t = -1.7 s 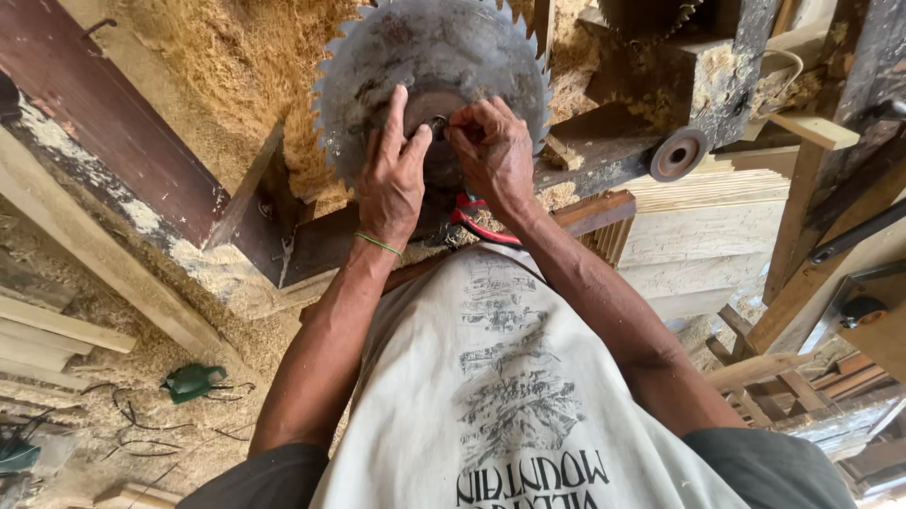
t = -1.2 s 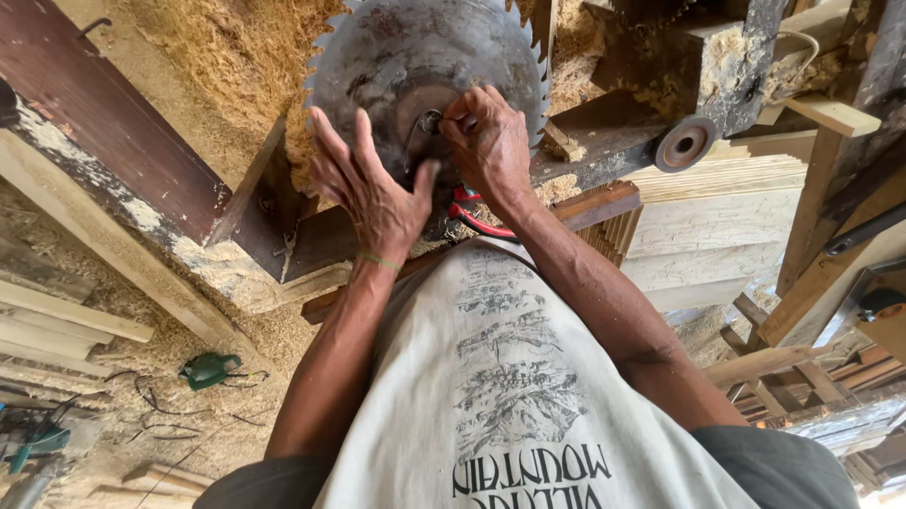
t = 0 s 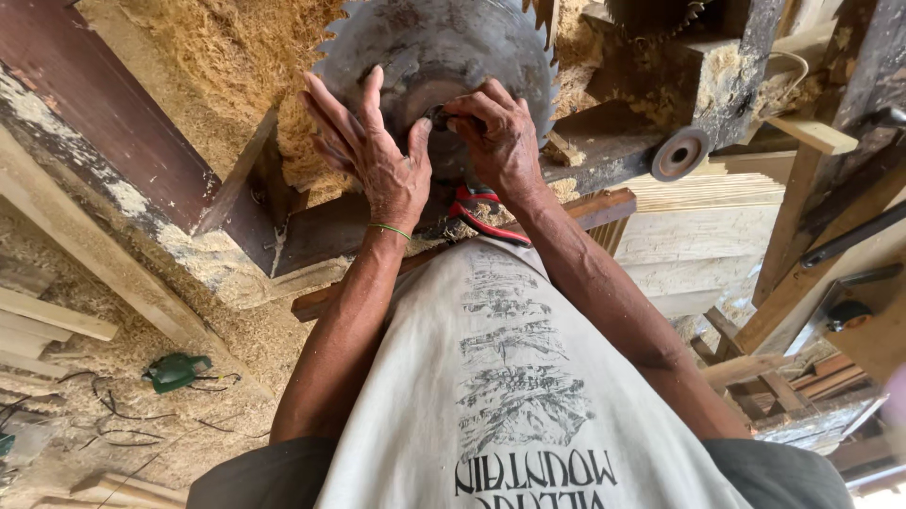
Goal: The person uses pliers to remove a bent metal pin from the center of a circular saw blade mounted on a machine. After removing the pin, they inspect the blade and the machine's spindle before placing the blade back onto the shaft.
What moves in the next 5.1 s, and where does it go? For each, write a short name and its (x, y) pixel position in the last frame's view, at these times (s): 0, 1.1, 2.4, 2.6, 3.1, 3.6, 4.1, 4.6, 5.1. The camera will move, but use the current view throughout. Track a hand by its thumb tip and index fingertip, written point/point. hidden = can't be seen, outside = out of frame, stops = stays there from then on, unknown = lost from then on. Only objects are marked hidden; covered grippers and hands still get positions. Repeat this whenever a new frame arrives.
red and black pliers: (471, 211) (471, 211) (446, 79) (448, 105) (461, 313) (463, 371) (439, 440) (450, 403) (463, 366)
bent metal wire pin: (440, 116) (442, 117) (431, 118) (429, 129) (429, 283) (433, 316) (350, 330) (388, 356) (417, 409)
left hand: (426, 115)/(370, 67) (425, 114)/(425, 117) (421, 123)/(416, 117) (432, 200)/(414, 133) (425, 283)/(423, 271) (412, 322)/(414, 307) (323, 339)/(332, 325) (408, 370)/(387, 371) (419, 393)/(408, 304)
right hand: (450, 119)/(451, 105) (464, 120)/(469, 108) (451, 96)/(465, 82) (452, 119)/(466, 104) (452, 275)/(473, 266) (464, 324)/(487, 305) (486, 433)/(451, 385) (469, 404)/(459, 335) (457, 384)/(483, 331)

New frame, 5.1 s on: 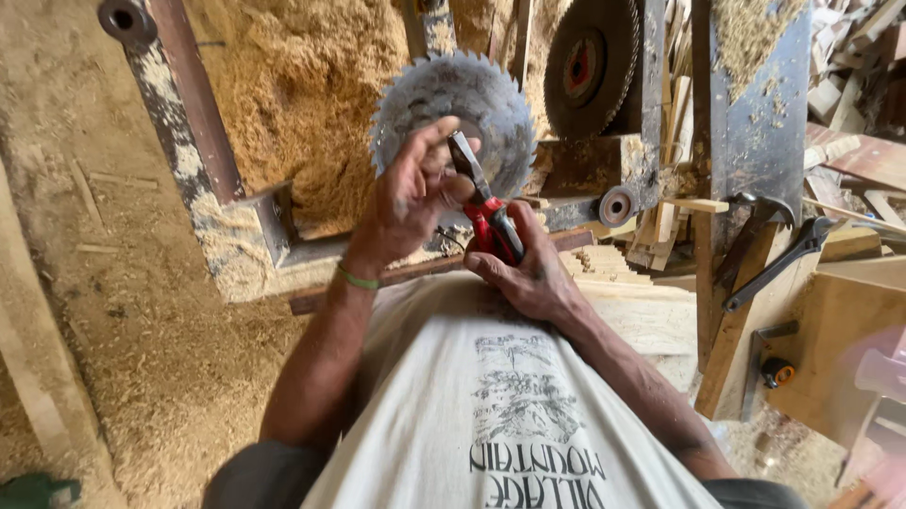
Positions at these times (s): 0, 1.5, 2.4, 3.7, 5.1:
red and black pliers: (484, 206) (516, 234) (566, 259) (590, 262) (581, 271)
bent metal wire pin: (450, 235) (490, 176) (522, 194) (545, 209) (534, 214)
left hand: (466, 182)/(462, 135) (481, 170)/(484, 169) (514, 188)/(518, 188) (534, 200)/(534, 200) (519, 201)/(526, 202)
right hand: (469, 257)/(486, 232) (519, 276)/(510, 265) (560, 289)/(555, 272) (576, 301)/(561, 274) (576, 308)/(559, 287)

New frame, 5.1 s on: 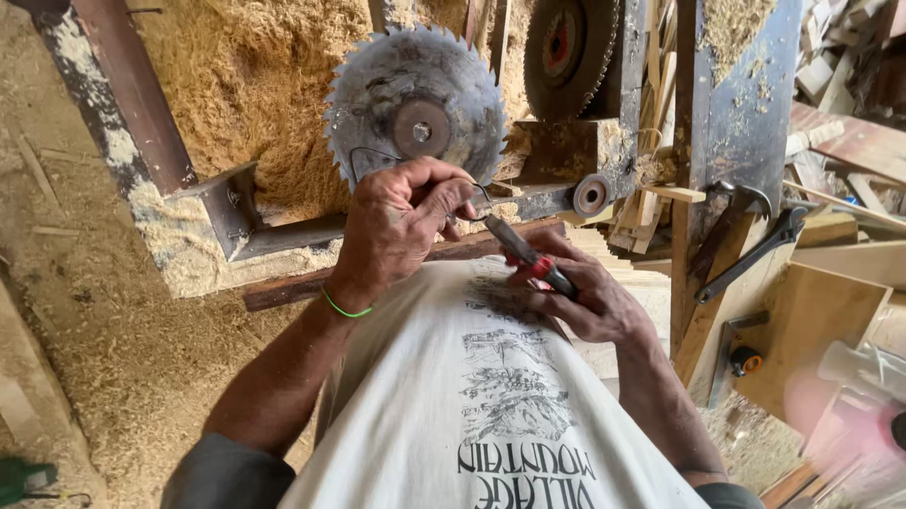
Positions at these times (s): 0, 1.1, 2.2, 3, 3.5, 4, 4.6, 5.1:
red and black pliers: (532, 262) (514, 263) (520, 246) (518, 261) (523, 270) (505, 246) (462, 200) (449, 197)
bent metal wire pin: (481, 201) (468, 234) (476, 200) (462, 238) (461, 252) (451, 218) (413, 150) (409, 157)
left hand: (465, 187)/(474, 189) (461, 209)/(461, 227) (462, 193)/(464, 213) (459, 207)/(467, 222) (466, 224)/(468, 241) (466, 240)/(457, 198) (413, 168)/(410, 142) (411, 168)/(405, 145)
right hand: (528, 300)/(513, 278) (516, 294)/(505, 277) (507, 277)/(517, 228) (519, 279)/(517, 250) (532, 293)/(520, 268) (500, 269)/(495, 239) (456, 233)/(471, 219) (450, 178)/(453, 179)

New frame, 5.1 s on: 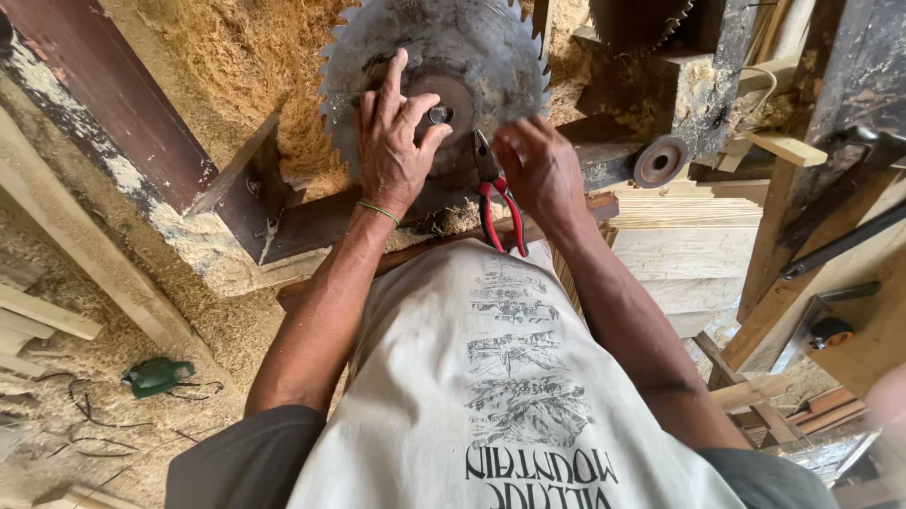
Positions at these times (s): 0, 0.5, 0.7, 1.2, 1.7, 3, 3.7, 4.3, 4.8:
red and black pliers: (494, 191) (494, 191) (494, 191) (494, 191) (494, 191) (494, 191) (495, 178) (523, 200) (517, 190)
bent metal wire pin: (439, 115) (442, 108) hidden hidden hidden hidden hidden (454, 112) (500, 159)
left hand: (443, 127)/(432, 101) (435, 124)/(429, 98) (431, 119)/(429, 96) (433, 120)/(430, 95) (435, 121)/(427, 90) (417, 107)/(336, 34) (407, 155)/(319, 122) (453, 122)/(449, 119) (456, 116)/(452, 122)
right hand: (493, 145)/(498, 141) (450, 108)/(457, 102) (442, 106)/(450, 101) (439, 105)/(481, 97) (453, 98)/(482, 88) (435, 84)/(454, 81) (484, 208)/(511, 158) (514, 222)/(542, 187) (512, 214)/(535, 179)

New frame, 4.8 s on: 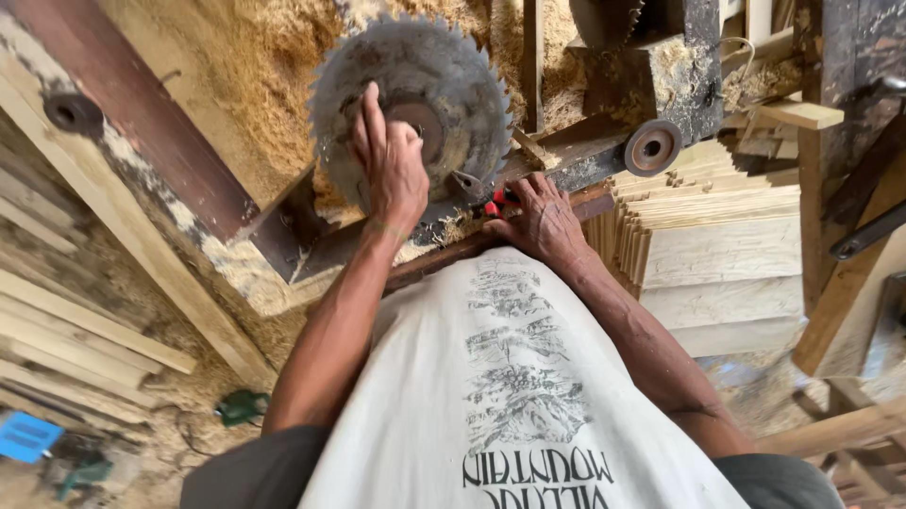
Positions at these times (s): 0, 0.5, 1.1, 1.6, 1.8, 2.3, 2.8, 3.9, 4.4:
red and black pliers: (490, 201) (487, 196) (487, 196) (511, 195) (536, 221) (449, 358) (443, 369) (466, 363) (456, 385)
bent metal wire pin: (446, 171) (487, 232) (461, 307) (359, 273) (352, 252) (346, 296) (350, 327) (352, 345) (366, 324)
left hand: (417, 139)/(414, 144) (481, 245)/(477, 235) (443, 324)/(441, 311) (342, 266)/(343, 253) (332, 255)/(326, 239) (329, 283)/(320, 280) (326, 333)/(330, 325) (333, 347)/(329, 352) (352, 315)/(352, 320)
right hand: (490, 224)/(511, 188) (505, 223)/(494, 199) (487, 327)/(491, 300) (528, 224)/(539, 213) (548, 291)/(533, 279) (491, 427)/(473, 415) (485, 427)/(445, 384) (505, 413)/(470, 383) (502, 423)/(480, 411)

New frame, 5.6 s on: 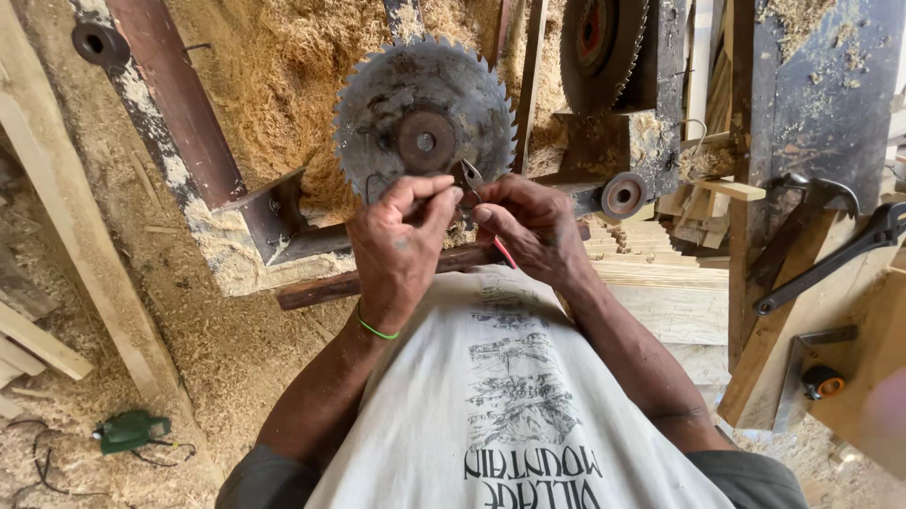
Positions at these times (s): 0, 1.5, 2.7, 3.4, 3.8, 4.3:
bent metal wire pin: (466, 192) (448, 144) (434, 140) hidden hidden hidden
left hand: (450, 188)/(446, 179) (427, 175)/(413, 123) (431, 149)/(420, 121) (426, 142)/(374, 66) (426, 143)/(372, 65) (422, 139)/(360, 64)
right hand: (486, 206)/(478, 202) (449, 148)/(448, 167) (441, 142)/(454, 137) (437, 135)/(457, 128) (435, 130)/(452, 131) (443, 122)/(453, 129)

